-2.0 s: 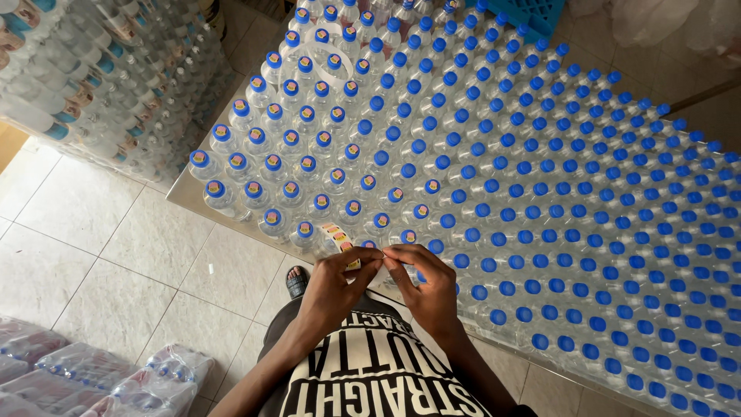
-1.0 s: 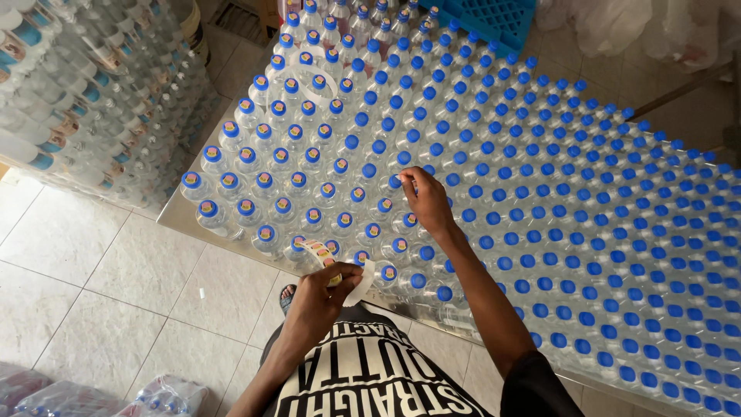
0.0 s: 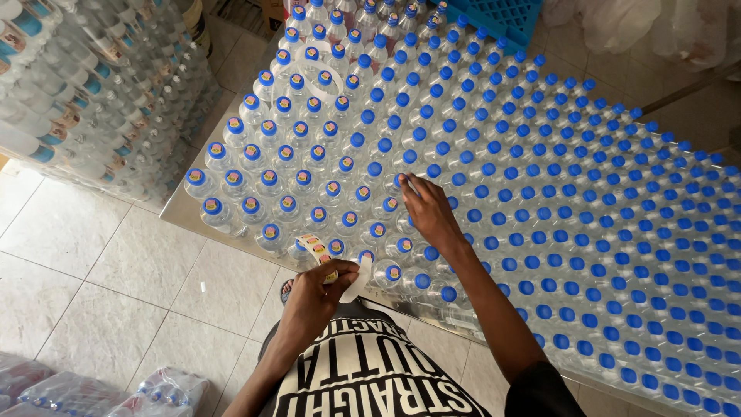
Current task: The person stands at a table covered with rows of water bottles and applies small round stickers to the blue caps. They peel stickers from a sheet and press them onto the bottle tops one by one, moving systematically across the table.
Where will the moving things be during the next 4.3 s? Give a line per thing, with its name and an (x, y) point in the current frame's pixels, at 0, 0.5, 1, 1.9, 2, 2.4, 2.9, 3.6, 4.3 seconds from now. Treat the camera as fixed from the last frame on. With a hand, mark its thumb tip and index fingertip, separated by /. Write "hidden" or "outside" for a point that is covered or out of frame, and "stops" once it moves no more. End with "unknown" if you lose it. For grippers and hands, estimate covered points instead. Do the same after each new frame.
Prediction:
strip of round stickers: (322, 256) (314, 254) (244, 269) (206, 283) (208, 286) (207, 278) (236, 266) (365, 298) (470, 327)
white backing paper strip: (360, 279) (355, 276) (335, 154) (364, 18) outside (325, 55) stops
left hand: (355, 276)/(358, 272) (348, 270)/(354, 266) (278, 273)/(290, 265) (239, 290)/(259, 290) (242, 293)/(260, 294) (240, 287)/(257, 294) (254, 303)/(280, 299) (354, 341)/(342, 321) (458, 349)/(465, 362)
right hand: (404, 199)/(399, 177) (359, 264)/(348, 236) (406, 13)/outside outside (298, 16)/outside (299, 157)/(280, 131) (261, 233)/(255, 227) (372, 277)/(381, 241) (490, 311)/(480, 293)

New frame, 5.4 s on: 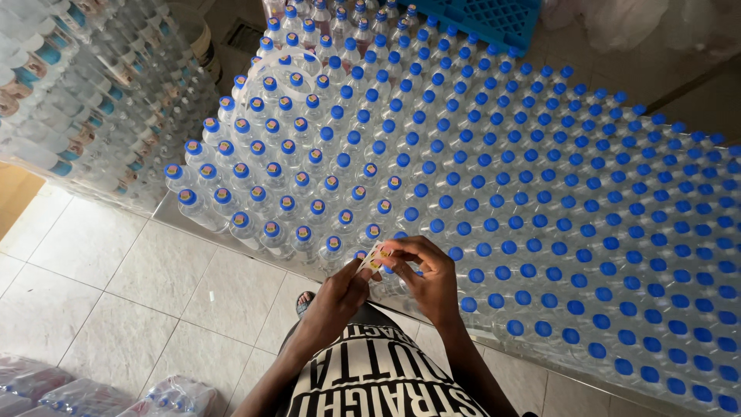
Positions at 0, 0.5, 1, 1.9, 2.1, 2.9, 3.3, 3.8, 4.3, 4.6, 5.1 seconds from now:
strip of round stickers: (370, 261) (354, 261) (360, 282) (377, 273) (378, 270) (380, 269) (378, 284) (368, 271) (344, 264) (349, 253) (366, 260)
left hand: (369, 273)/(376, 285) (351, 264)/(372, 267) (362, 283)/(379, 294) (362, 290)/(370, 286) (357, 289)/(369, 271) (356, 304)/(377, 311) (368, 314)/(363, 254) (344, 266)/(364, 283) (332, 262)/(347, 266) (370, 269)/(377, 272) (355, 270)/(358, 243)
right hand: (387, 259)/(386, 245) (381, 275)/(379, 272) (367, 272)/(365, 265) (386, 262)/(385, 259) (390, 256)/(390, 255) (390, 227)/(397, 234) (378, 285)/(380, 276) (392, 232)/(388, 227) (368, 277)/(362, 265) (366, 250)/(363, 236) (377, 257)/(381, 233)

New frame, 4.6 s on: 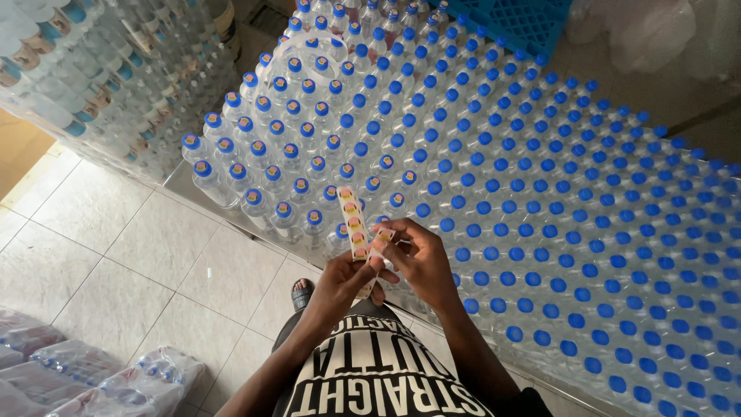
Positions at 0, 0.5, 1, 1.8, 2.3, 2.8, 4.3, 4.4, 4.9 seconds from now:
strip of round stickers: (360, 241) (375, 250) (377, 249) (356, 269) (353, 276) (364, 278) (358, 270) (361, 267) (379, 268)
small round sticker: hidden hidden hidden hidden hidden (369, 273) (434, 187) stops
left hand: (380, 258)/(386, 263) (364, 258)/(369, 232) (371, 264)/(385, 261) (358, 277)/(369, 275) (364, 286)/(366, 296) (361, 284)/(364, 297) (362, 276)/(366, 296) (363, 268)/(365, 291) (371, 270)/(378, 287)
right hand: (377, 240)/(376, 226) (387, 248)/(393, 224) (392, 238)/(399, 219) (373, 267)/(364, 268) (374, 273)/(367, 275) (380, 265)/(367, 268) (437, 211)/(436, 186) (440, 211)/(438, 196) (379, 274)/(379, 260)

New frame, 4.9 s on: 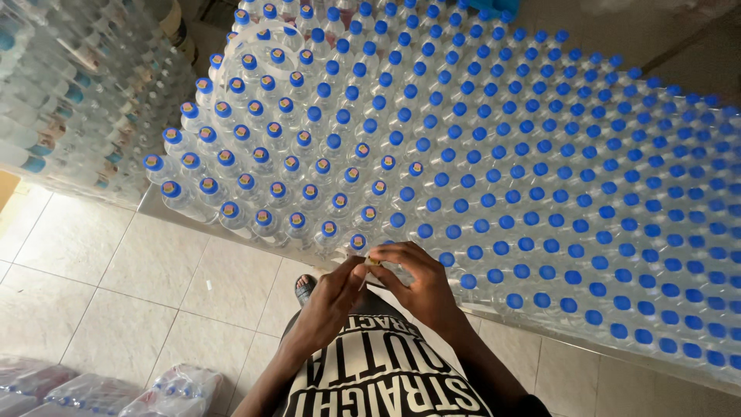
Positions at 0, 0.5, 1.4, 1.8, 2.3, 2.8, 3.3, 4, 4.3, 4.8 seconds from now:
strip of round stickers: (370, 264) (356, 264) (342, 276) (345, 275) (390, 276) (385, 287) (357, 283) (325, 270) (341, 265) (377, 270)
small round sticker: (372, 262) (376, 271) (409, 189) stops
small round sticker: hidden hidden hidden hidden hidden (412, 288) (406, 219) (399, 219) stops
left hand: (363, 268)/(373, 282) (369, 285)/(374, 289) (370, 287)/(377, 290) (375, 280)/(383, 283) (395, 274)/(403, 287) (410, 302)/(419, 302) (376, 295)/(384, 310) (339, 292)/(348, 299) (341, 269)/(347, 283) (390, 277)/(397, 281)
right hand: (371, 270)/(369, 257) (383, 277)/(373, 267) (411, 191)/(408, 187) (431, 213)/(405, 193) (395, 287)/(397, 271) (425, 294)/(411, 284) (408, 225)/(406, 218) (405, 237)/(394, 216) (407, 252)/(403, 231) (395, 277)/(391, 263)

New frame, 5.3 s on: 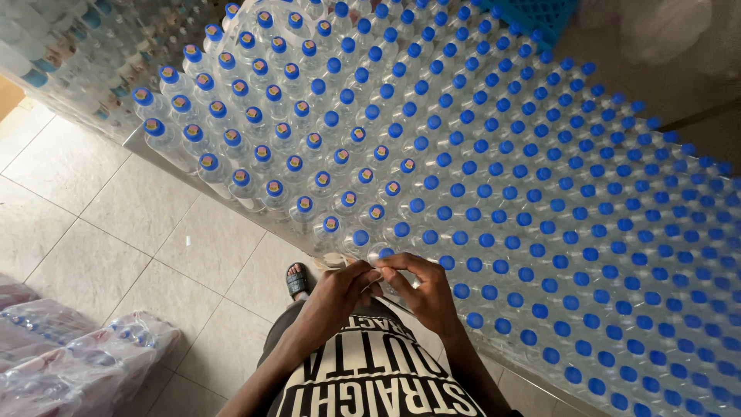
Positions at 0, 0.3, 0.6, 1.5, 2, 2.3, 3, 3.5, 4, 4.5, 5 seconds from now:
strip of round stickers: (345, 261) (351, 265) (323, 263) (334, 259) (329, 256) (329, 256) (327, 257) (326, 256) (336, 253) (338, 250) (332, 255)
small round sticker: (377, 268) (379, 248) (362, 234) stops
left hand: (373, 273)/(378, 282) (360, 279)/(363, 286) (332, 274)/(340, 286) (343, 268)/(347, 281) (336, 266)/(344, 276) (337, 266)/(345, 276) (333, 268)/(342, 277) (334, 265)/(342, 273) (343, 264)/(350, 268) (346, 259)/(353, 270) (339, 264)/(347, 272)
right hand: (384, 271)/(373, 264) (383, 251)/(379, 251) (366, 234)/(363, 230) (369, 222)/(373, 215) (378, 213)/(378, 212) (381, 210)/(382, 210) (380, 210)/(380, 208) (378, 217)/(374, 209) (379, 227)/(372, 205) (392, 228)/(387, 211) (354, 255)/(361, 221)

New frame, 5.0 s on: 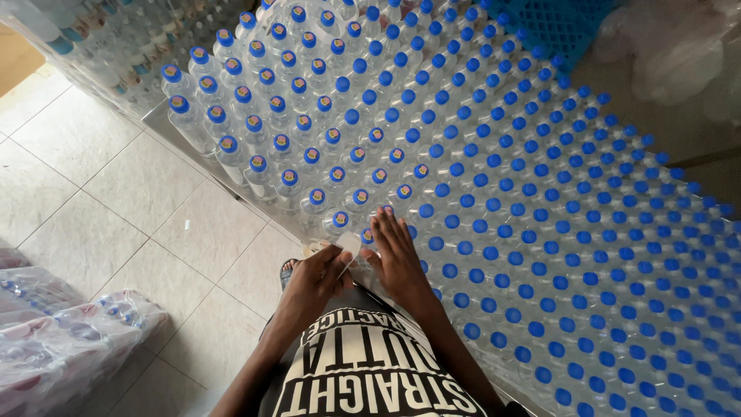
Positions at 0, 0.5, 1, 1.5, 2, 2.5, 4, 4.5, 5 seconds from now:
strip of round stickers: (342, 247) (330, 245) (310, 244) (309, 239) (327, 235) (364, 267) (370, 255) (381, 249) (386, 250)
small round sticker: hidden hidden hidden hidden hidden (375, 254) (415, 230) stops
left hand: (348, 256)/(354, 266) (332, 254)/(339, 269) (322, 255)/(328, 267) (310, 246)/(318, 261) (325, 241)/(334, 253) (372, 250)/(384, 264) (372, 265)/(380, 264) (382, 261)/(390, 261) (392, 259)/(392, 266)
right hand: (360, 251)/(371, 218) (326, 250)/(331, 206) (299, 233)/(286, 184) (291, 242)/(276, 208) (342, 273)/(340, 246) (373, 265)/(376, 250) (416, 232)/(412, 226) (424, 258)/(412, 232) (402, 271)/(402, 257)

